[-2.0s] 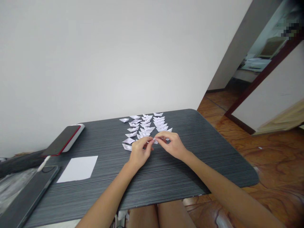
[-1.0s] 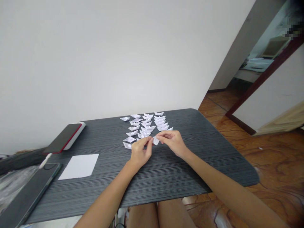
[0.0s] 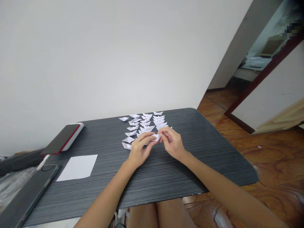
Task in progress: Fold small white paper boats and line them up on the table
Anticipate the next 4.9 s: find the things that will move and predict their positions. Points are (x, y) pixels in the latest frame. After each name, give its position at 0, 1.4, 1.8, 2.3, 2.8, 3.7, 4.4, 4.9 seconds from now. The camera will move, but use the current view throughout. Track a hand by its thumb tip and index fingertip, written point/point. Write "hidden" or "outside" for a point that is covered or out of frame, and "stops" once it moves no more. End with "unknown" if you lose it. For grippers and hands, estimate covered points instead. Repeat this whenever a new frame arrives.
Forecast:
small white paper boat: (156, 137) (154, 138) (155, 140) (154, 136) (154, 140) (153, 137) (121, 123) (122, 123)
left hand: (155, 143)/(157, 139) (154, 141)/(154, 133) (155, 141)/(157, 135) (150, 138)/(152, 137) (150, 140)/(152, 145) (149, 139)/(151, 141) (93, 161)/(95, 155) (87, 175)/(90, 160)
right hand: (161, 135)/(158, 136) (156, 139)/(154, 138) (155, 142)/(157, 142) (158, 138)/(158, 139) (158, 139)/(157, 141) (160, 138)/(156, 139) (126, 122)/(126, 122) (127, 123)/(127, 122)

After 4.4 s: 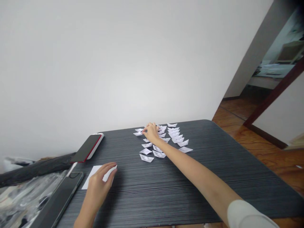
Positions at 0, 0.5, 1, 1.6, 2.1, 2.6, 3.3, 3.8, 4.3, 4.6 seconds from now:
white paper sheet: (96, 174) (96, 174) (107, 173) (115, 155) (173, 145) (171, 146) (175, 153) stops
left hand: (118, 169)/(118, 164) (111, 184)/(112, 168) (107, 184)/(113, 173) (112, 158)/(113, 154) (159, 132)/(168, 137) (173, 146)/(171, 145) (172, 150)/(172, 151) stops
right hand: (143, 132)/(143, 133) (144, 133)/(144, 132) (155, 132)/(155, 131) (171, 140)/(168, 138) (178, 140)/(173, 135) (182, 148)/(171, 140) (177, 144)/(179, 144) (178, 145)/(179, 144) (178, 145)/(179, 144) (177, 146)/(175, 140)

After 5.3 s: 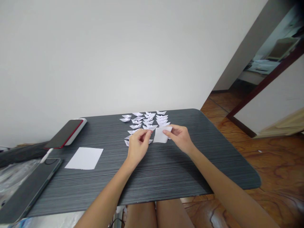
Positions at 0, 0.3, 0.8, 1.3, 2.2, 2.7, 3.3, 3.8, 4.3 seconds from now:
white paper sheet: (162, 135) (159, 139) (159, 140) (160, 143) (159, 143) (157, 142) (154, 139) (155, 139) (157, 136)
right hand: (163, 132)/(161, 132) (160, 135)/(159, 134) (160, 137)/(158, 134) (161, 134)/(158, 131) (160, 136)/(158, 134) (159, 138)/(158, 139) (158, 147)/(156, 148) (160, 138)/(159, 142) (161, 136)/(161, 137)

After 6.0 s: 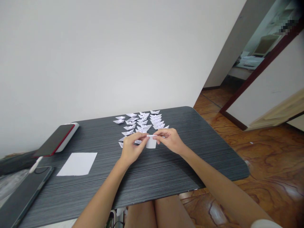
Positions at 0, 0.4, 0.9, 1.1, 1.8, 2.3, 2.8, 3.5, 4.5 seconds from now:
left hand: (149, 139)/(150, 137) (149, 139)/(149, 139) (151, 138)/(152, 142) (152, 139)/(152, 144) (149, 138)/(149, 144) (151, 139)/(153, 143) (151, 140)/(152, 133) (148, 136)/(147, 136) (147, 135)/(149, 138)

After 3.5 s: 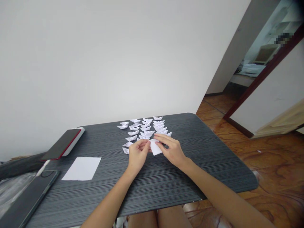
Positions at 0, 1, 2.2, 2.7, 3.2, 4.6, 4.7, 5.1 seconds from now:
white paper sheet: (156, 147) (157, 145) (159, 147) (161, 149) (160, 151) (158, 144) (157, 143) (159, 138)
left hand: (152, 142)/(151, 142) (152, 141)/(153, 144) (152, 145)/(155, 149) (154, 146)/(156, 152) (154, 146)/(153, 152) (154, 143)/(156, 150) (154, 142)/(156, 146) (154, 145)/(155, 143)
right hand: (158, 143)/(153, 140) (157, 144)/(155, 142) (159, 148)/(152, 147) (162, 149)/(154, 151) (161, 153)/(158, 154) (158, 142)/(155, 143) (158, 143)/(155, 143) (159, 145)/(158, 143)

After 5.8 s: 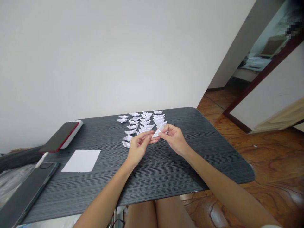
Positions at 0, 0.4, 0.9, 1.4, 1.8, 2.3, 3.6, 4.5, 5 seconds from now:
white paper sheet: (158, 132) (157, 133) (160, 134) (159, 137) (157, 138) (154, 135) (155, 128) (158, 161) (162, 162)
left hand: (154, 136)/(155, 132) (156, 138)/(156, 139) (156, 138)/(157, 144) (156, 139)/(156, 146) (156, 137)/(154, 144) (152, 133)/(151, 127) (154, 134)/(154, 132) (152, 163)/(158, 163) (162, 169)/(160, 164)
right hand: (159, 134)/(164, 134) (157, 135)/(162, 134) (157, 138)/(158, 140) (156, 141)/(158, 145) (156, 143)/(156, 142) (156, 137)/(154, 123) (154, 133)/(153, 125) (168, 162)/(162, 163) (167, 169)/(161, 165)

